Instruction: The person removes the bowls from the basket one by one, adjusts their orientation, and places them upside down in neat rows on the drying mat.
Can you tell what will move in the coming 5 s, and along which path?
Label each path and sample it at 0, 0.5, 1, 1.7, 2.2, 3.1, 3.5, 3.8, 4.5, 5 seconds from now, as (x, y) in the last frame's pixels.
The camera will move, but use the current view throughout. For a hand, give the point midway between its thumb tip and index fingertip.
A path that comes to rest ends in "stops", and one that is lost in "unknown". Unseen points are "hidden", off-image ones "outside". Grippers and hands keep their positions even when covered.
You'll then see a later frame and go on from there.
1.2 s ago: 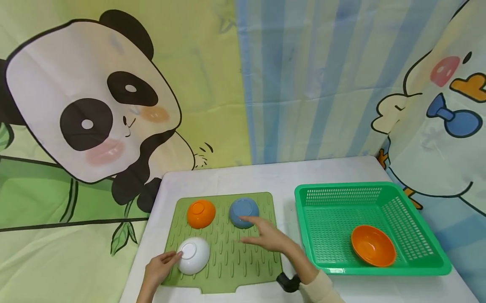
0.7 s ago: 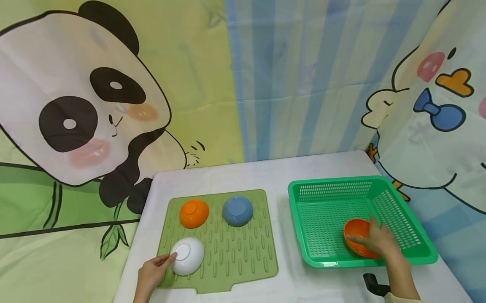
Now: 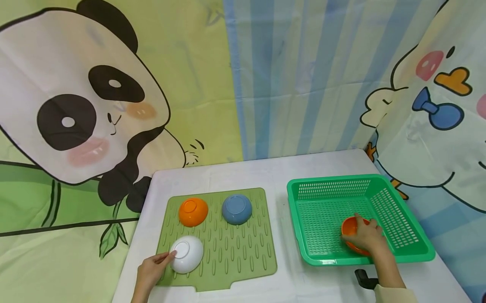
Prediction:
orange plastic bowl: (358, 235) (351, 224) (307, 193) (259, 201) (259, 200) (259, 204) (258, 204) (258, 213) (254, 215) (244, 226)
right hand: (350, 226) (346, 213) (307, 188) (262, 196) (263, 196) (263, 200) (263, 200) (258, 206) (253, 214) (242, 225)

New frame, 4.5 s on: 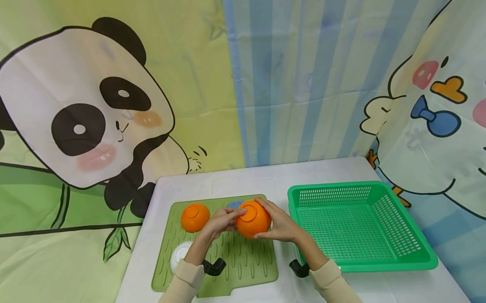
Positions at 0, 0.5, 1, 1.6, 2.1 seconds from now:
orange plastic bowl: (253, 219) (243, 229) (236, 249) (237, 254) (238, 254)
left hand: (243, 214) (231, 223) (226, 243) (228, 248) (228, 251)
right hand: (253, 218) (242, 229) (236, 249) (238, 253) (238, 254)

